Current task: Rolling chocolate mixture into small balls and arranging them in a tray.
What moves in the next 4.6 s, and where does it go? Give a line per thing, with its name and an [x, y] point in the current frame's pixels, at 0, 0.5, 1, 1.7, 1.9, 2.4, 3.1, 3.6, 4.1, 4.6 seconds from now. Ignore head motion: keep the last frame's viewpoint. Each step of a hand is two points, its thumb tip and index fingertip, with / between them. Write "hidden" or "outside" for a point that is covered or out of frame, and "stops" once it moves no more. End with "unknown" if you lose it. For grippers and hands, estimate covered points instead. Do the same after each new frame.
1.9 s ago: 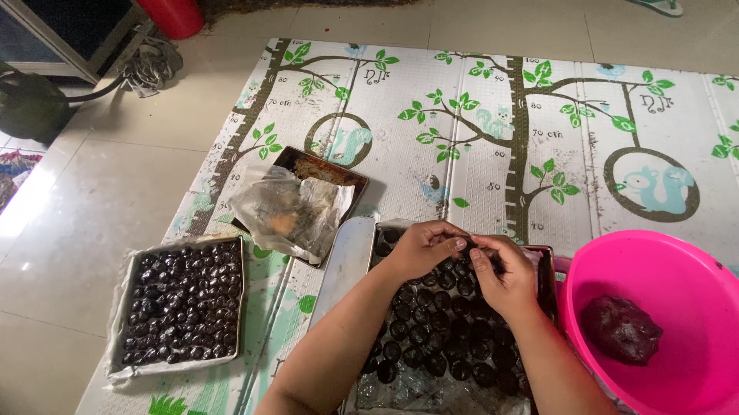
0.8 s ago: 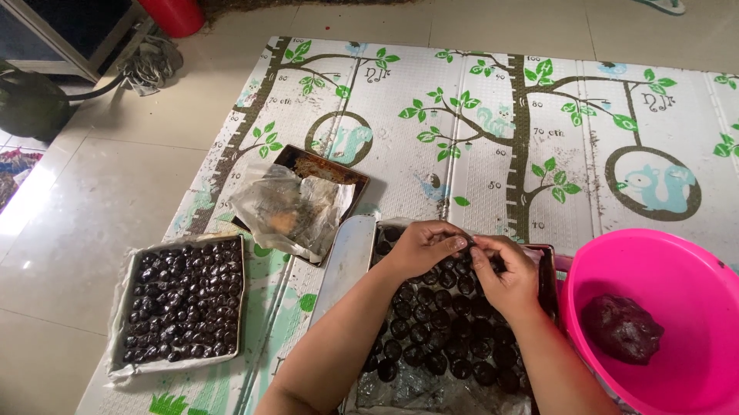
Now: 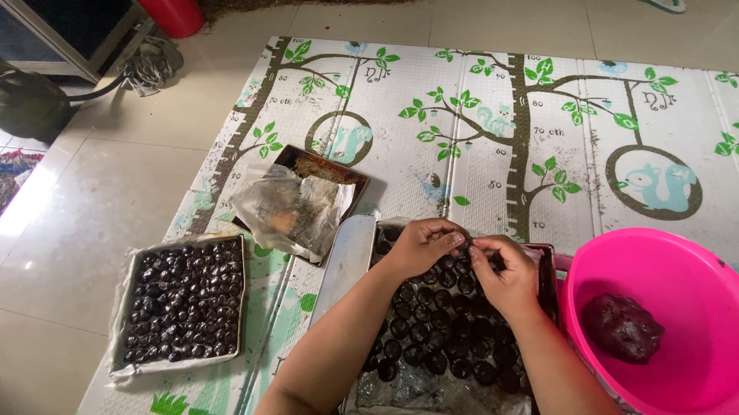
small chocolate dough piece: [466, 241] [466, 241] [467, 240] [463, 238] [464, 236] [466, 236] [470, 239] [472, 239] [468, 250] [426, 394]
left hand: [459, 236]/[463, 234] [460, 233]/[463, 234] [462, 235]/[464, 237] [463, 244]/[467, 229] [464, 242]/[465, 224] [465, 244]/[465, 229] [459, 238]/[462, 229] [463, 239]/[464, 234] [453, 226]/[459, 219] [454, 239]/[464, 228]
right hand: [474, 248]/[477, 243] [470, 249]/[477, 245] [474, 249]/[477, 238] [477, 248]/[479, 236] [478, 247]/[480, 236] [479, 248]/[480, 241] [476, 248]/[479, 235] [477, 247]/[483, 233] [479, 253]/[481, 249] [434, 411]/[429, 393]

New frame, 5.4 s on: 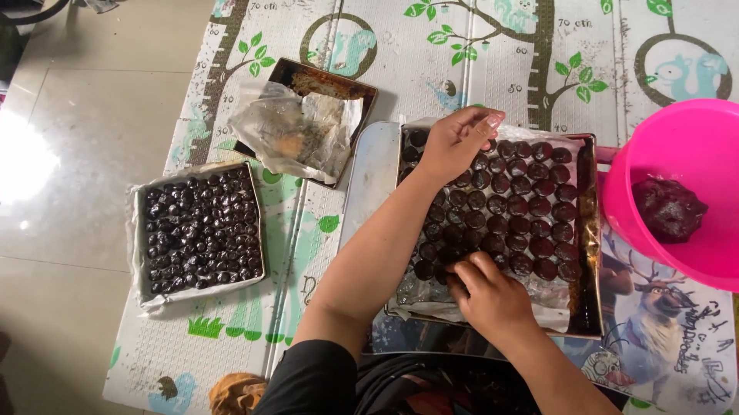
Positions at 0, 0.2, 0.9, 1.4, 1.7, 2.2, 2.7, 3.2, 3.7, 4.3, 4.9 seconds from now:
small chocolate dough piece: hidden hidden hidden hidden [695, 202] [692, 188] [678, 202] outside [519, 143] [508, 112] [503, 107]
left hand: [494, 123]/[501, 120] [490, 120]/[498, 115] [491, 119]/[496, 116] [490, 121]/[496, 118] [492, 122]/[497, 119] [491, 121]/[497, 118] [491, 123]/[496, 118] [492, 125]/[497, 121] [486, 109]/[496, 111] [475, 119]/[493, 84] [493, 110]/[496, 99]
right hand: [459, 280]/[457, 269] [465, 275]/[466, 260] [673, 239]/[675, 185] [668, 226]/[684, 210] [687, 212]/[691, 203] [699, 187]/[686, 176] [668, 211]/[680, 196] outside [546, 147]/[532, 138] [514, 127]/[514, 97] [515, 112]/[510, 92]

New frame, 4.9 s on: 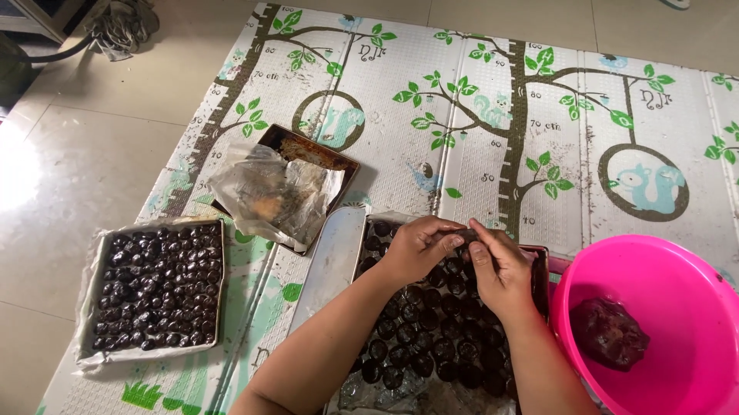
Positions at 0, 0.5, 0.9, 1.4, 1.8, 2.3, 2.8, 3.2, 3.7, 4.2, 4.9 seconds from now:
small chocolate dough piece: [465, 235] [473, 252] [469, 257] [472, 259] [469, 257] [458, 252] [474, 267] [474, 264] [464, 260] stops
left hand: [455, 235]/[460, 224] [462, 251]/[471, 242] [462, 253]/[461, 265] [461, 247]/[462, 269] [453, 246]/[452, 273] [452, 234]/[456, 267] [460, 254]/[460, 273] [459, 261]/[453, 279] [459, 250]/[454, 278] [456, 253]/[453, 277] [448, 247]/[446, 269]
right hand: [476, 243]/[472, 223] [458, 251]/[471, 231] [458, 253]/[460, 240] [448, 265]/[465, 240] [447, 264]/[466, 238] [455, 261]/[454, 251] [448, 261]/[468, 256] [455, 260]/[473, 258] [446, 267]/[457, 236] [450, 265]/[453, 251] [444, 261]/[454, 231]

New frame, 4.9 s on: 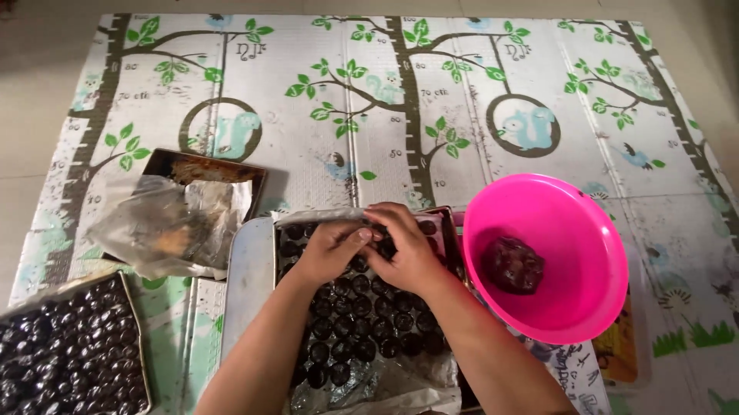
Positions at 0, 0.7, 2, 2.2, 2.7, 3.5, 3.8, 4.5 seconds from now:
small chocolate dough piece: [379, 235] [388, 242] [384, 229] [378, 235] [368, 223] [374, 229] stops
left hand: [364, 228]/[368, 250] [379, 234]/[382, 247] [370, 221]/[379, 210] [347, 208]/[354, 195] [353, 218]/[355, 204] [364, 224]/[370, 221] [357, 219]/[371, 227] [359, 220]/[372, 226]
right hand: [363, 243]/[364, 212] [370, 237]/[371, 226] [373, 237]/[378, 204] [375, 235]/[376, 205] [370, 222]/[364, 200] [362, 224]/[356, 213] [361, 230]/[359, 218] [355, 235]/[350, 217]

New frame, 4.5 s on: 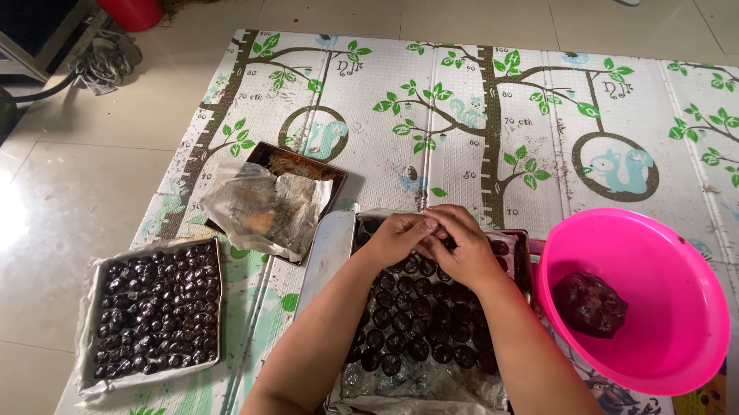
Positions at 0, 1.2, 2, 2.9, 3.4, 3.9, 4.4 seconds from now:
small chocolate dough piece: [442, 233] [440, 226] [441, 222] [433, 219] [438, 221] stops
left hand: [431, 220]/[441, 228] [428, 217]/[432, 221] [431, 224]/[436, 219] [435, 224]/[436, 209] [434, 224]/[436, 210] [432, 227]/[434, 218] [436, 227]/[434, 221]
right hand: [425, 234]/[424, 214] [426, 235]/[432, 211] [443, 223]/[439, 215] [440, 226]/[438, 213] [446, 222]/[441, 214] [440, 225]/[440, 213] [450, 220]/[447, 214]

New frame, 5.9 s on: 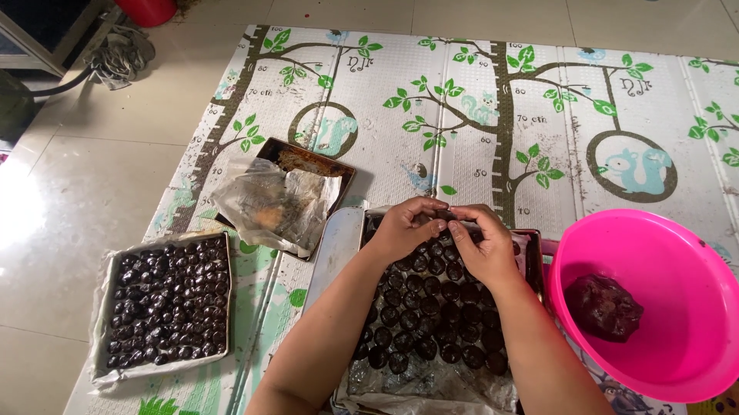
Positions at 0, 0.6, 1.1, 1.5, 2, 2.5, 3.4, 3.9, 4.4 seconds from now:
small chocolate dough piece: [447, 216] [454, 218] [426, 362] [418, 377] [417, 376] [423, 375] stops
left hand: [443, 223]/[442, 207] [436, 213]/[438, 197] [430, 223]/[438, 206] stops
right hand: [450, 221]/[450, 209] [466, 223]/[464, 217] [444, 379]/[432, 362] [428, 390]/[421, 374] [425, 385]/[419, 373] [494, 388]/[497, 363] [602, 330]/[611, 279] [623, 331]/[640, 311] [646, 334]/[641, 305]

